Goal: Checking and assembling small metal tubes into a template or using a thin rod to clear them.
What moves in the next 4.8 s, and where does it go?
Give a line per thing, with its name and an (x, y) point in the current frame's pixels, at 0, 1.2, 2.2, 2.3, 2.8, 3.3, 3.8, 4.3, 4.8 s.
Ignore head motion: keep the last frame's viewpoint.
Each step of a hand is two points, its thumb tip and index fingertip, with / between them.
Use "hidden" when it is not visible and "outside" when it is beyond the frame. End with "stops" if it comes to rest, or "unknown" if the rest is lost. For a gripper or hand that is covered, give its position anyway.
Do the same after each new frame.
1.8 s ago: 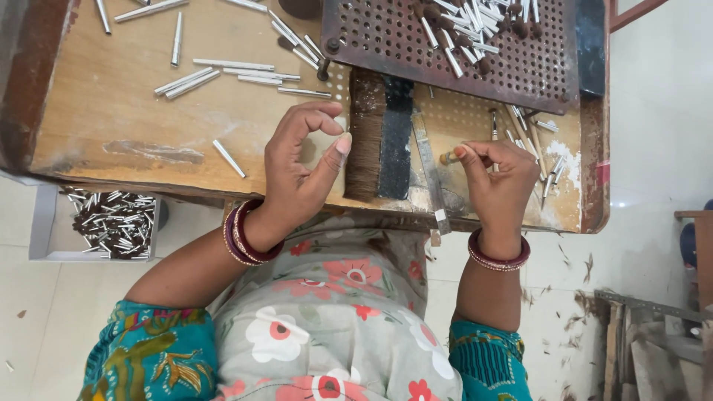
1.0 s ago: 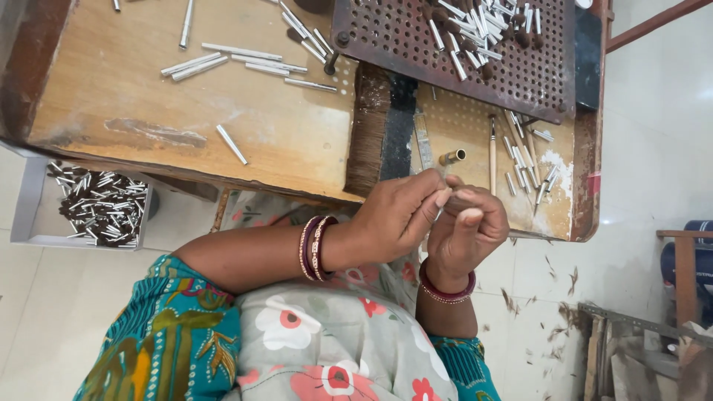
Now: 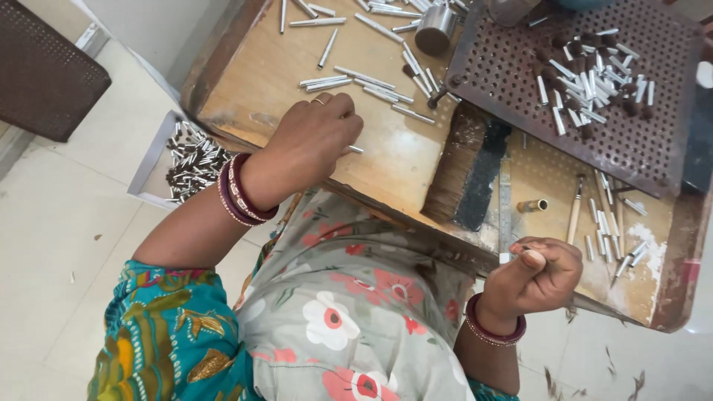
short silver metal tube: (350, 148) (485, 236) (474, 240) (475, 235) (470, 238) (476, 246) (473, 219) (450, 175) (460, 179)
thin wooden rod with metal tip: (575, 214) (575, 214) (575, 214) (575, 214) (575, 214) (575, 214) (575, 214) (587, 225) (487, 232)
tuft of brown bristles: (524, 247) (492, 243) (482, 248) (493, 249) (482, 242) hidden hidden hidden (452, 168)
left hand: (342, 143)/(347, 137) (462, 235)/(472, 222) (456, 238)/(466, 231) (456, 235)/(466, 228) (459, 240)/(462, 229) (459, 246)/(469, 240) (462, 223)/(466, 215) (446, 181)/(447, 182) (453, 185)/(454, 184)
right hand: (536, 255)/(539, 250) (511, 249)/(499, 238) (466, 253)/(492, 236) (461, 273)/(505, 227) (458, 301)/(503, 232) (478, 251)/(486, 240) (465, 236)/(476, 231) (573, 233)/(576, 240) (489, 243)/(500, 243)

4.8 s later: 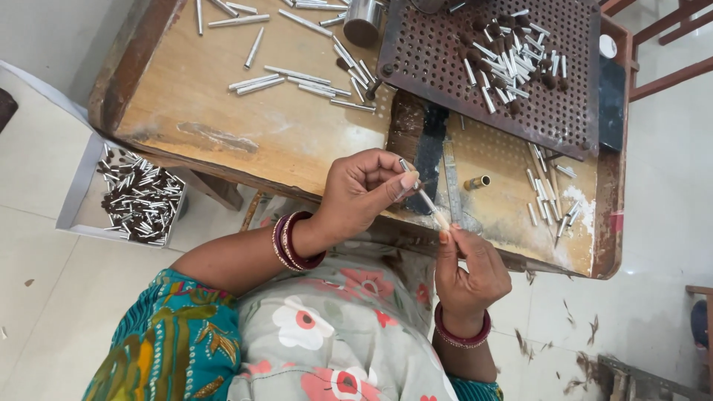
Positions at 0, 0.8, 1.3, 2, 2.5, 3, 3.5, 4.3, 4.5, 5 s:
short silver metal tube: (409, 173) (427, 215) (433, 242) (435, 233) (438, 240) (464, 268) (455, 274) (448, 252) (439, 250) (442, 241)
thin wooden rod with metal tip: (441, 219) (503, 187) (515, 196) stops
tuft of brown bristles: (402, 163) (423, 205) (428, 210) (435, 218) (438, 230) (463, 253) (453, 261) (447, 244) (446, 240) (442, 227)
left hand: (406, 179)/(406, 178) (425, 216)/(419, 215) (425, 224)/(426, 224) (428, 223)/(427, 226) (439, 253)/(422, 247) (423, 289)/(413, 267) (410, 274)/(414, 260) (436, 230)/(452, 229) (436, 233)/(439, 236) (433, 236)/(438, 234)
right hand: (446, 230)/(456, 228) (471, 222)/(483, 211) (428, 251)/(433, 237) (430, 253)/(433, 242) (401, 286)/(413, 267) (469, 272)/(472, 266) (460, 285)/(460, 273) (449, 266)/(459, 263) (440, 263)/(452, 263) (437, 264)/(451, 263)

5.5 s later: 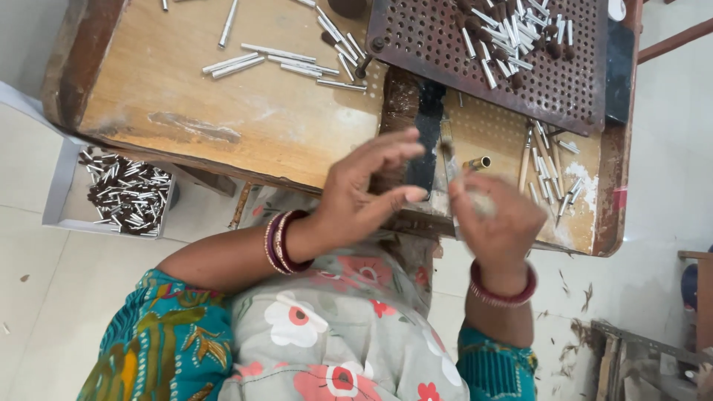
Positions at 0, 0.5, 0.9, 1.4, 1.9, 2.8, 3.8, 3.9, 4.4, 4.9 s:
small brass cylinder cup: (477, 164) (477, 164) (477, 164) (477, 164) (477, 164) (477, 164) (477, 164) (477, 164) (477, 164) (499, 170)
tuft of brown bristles: hidden hidden hidden hidden (450, 218) (467, 221) (492, 175) (495, 173) (500, 160) (501, 172)
left hand: (416, 195)/(415, 173) (416, 202)/(411, 122) (375, 152)/(356, 104) (387, 190)/(387, 176) (424, 201)/(412, 187) (463, 211)/(451, 212) (485, 171)/(511, 142) (480, 173)/(512, 142) (448, 157)/(474, 103) (392, 133)/(380, 128)
right hand: (460, 181)/(467, 177) (426, 197)/(437, 187) (398, 190)/(402, 183) (403, 180)/(409, 181) (443, 206)/(456, 204) (458, 235)/(471, 205) (497, 168)/(499, 169) (490, 173)/(500, 163) (479, 184)/(515, 148) (476, 168)/(489, 161)

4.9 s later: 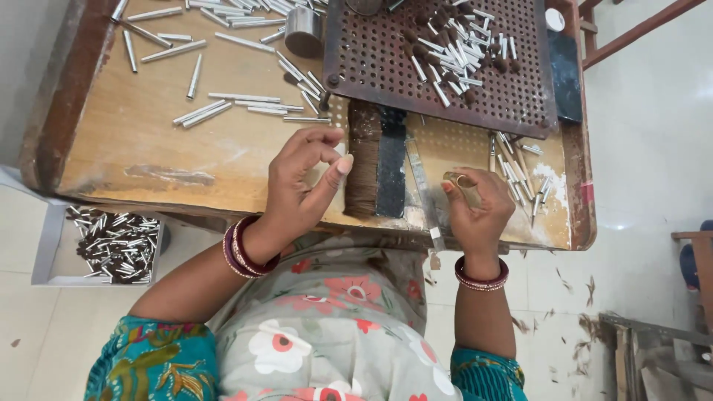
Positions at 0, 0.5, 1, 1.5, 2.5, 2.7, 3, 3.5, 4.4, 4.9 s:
short silver metal tube: (267, 111) (267, 111) (267, 111) (267, 111) (267, 111) (267, 111) (267, 111) (267, 111) (349, 174) (408, 219)
tuft of brown bristles: (465, 182) (462, 181) (463, 176) (464, 174) (471, 186) (472, 189) (453, 216) (465, 218) (485, 222) (432, 221)
left hand: (347, 160)/(337, 157) (347, 164)/(337, 165) (348, 162)/(337, 167) (347, 162)/(336, 157) (355, 172)/(345, 167) (399, 194)/(397, 176) (436, 211)/(437, 204) (432, 217)/(427, 220) (290, 104)/(294, 93) (397, 220)/(405, 207)
right hand: (441, 181)/(452, 173) (444, 183)/(455, 175) (444, 176)/(464, 174) (441, 174)/(460, 177) (461, 168)/(464, 170) (494, 189)/(487, 192) (481, 221)/(469, 218) (435, 236)/(443, 211) (492, 228)/(495, 224) (452, 227)/(444, 217)

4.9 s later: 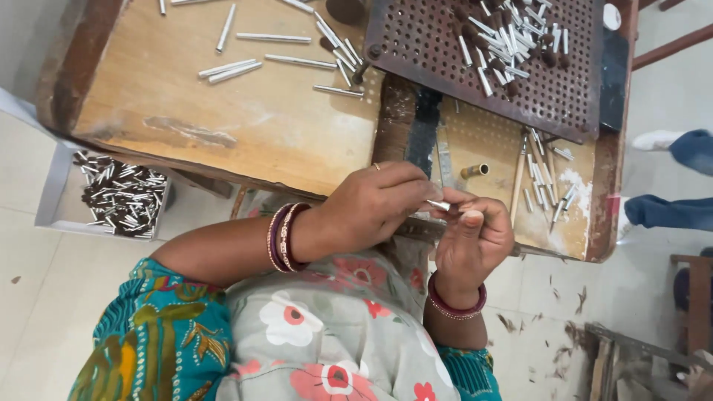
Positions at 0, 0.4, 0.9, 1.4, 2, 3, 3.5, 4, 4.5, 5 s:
short silver metal tube: (438, 205) (444, 216) (442, 222) (432, 215) (433, 224) (401, 162) (392, 139) (399, 154) (409, 177) (440, 230)
thin wooden rod with metal tip: (518, 178) (518, 178) (518, 178) (518, 178) (518, 178) (518, 178) (519, 211) (434, 207) (501, 181) (524, 173)
tuft of brown bristles: (453, 209) (454, 222) (455, 223) (455, 223) hidden hidden hidden (392, 140) (403, 161) hidden
left hand: (419, 205)/(431, 191) (422, 215)/(437, 207) (419, 220)/(437, 210) (416, 215)/(428, 205) (425, 227)/(431, 214) (401, 173)/(403, 167) (389, 144)/(389, 140) (397, 156)/(399, 155) (408, 178)/(408, 178) (427, 219)/(433, 211)
right hand: (476, 217)/(466, 206) (470, 227)/(461, 216) (446, 228)/(461, 220) (454, 242)/(470, 211) (430, 275)/(472, 210) (502, 179)/(521, 177) (513, 212)/(515, 213) (444, 215)/(450, 212) (492, 199)/(500, 190) (431, 240)/(438, 224)

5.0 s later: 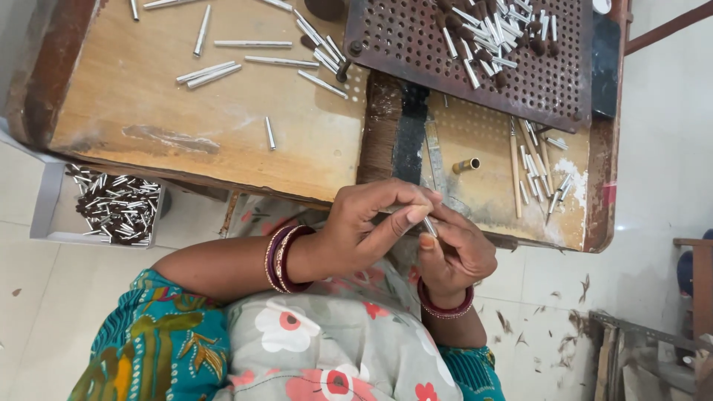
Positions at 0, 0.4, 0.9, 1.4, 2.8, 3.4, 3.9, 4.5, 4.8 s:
short silver metal tube: (430, 226) (423, 227) (422, 222) (437, 239) (491, 168) hidden hidden hidden hidden
left hand: (419, 215)/(424, 208) (414, 202)/(416, 211) (407, 197)/(412, 199) (428, 239)/(426, 236) (409, 263)/(389, 253) (394, 194)/(387, 124) (344, 160)/(337, 121) (372, 183)/(367, 175) (370, 186)/(368, 175)
right hand: (424, 236)/(432, 220) (421, 244)/(430, 230) (418, 237)/(421, 225) (413, 260)/(427, 243) (497, 176)/(502, 168) (405, 195)/(414, 187) (374, 192)/(380, 184) (386, 173)/(393, 176) (438, 187)/(445, 183)

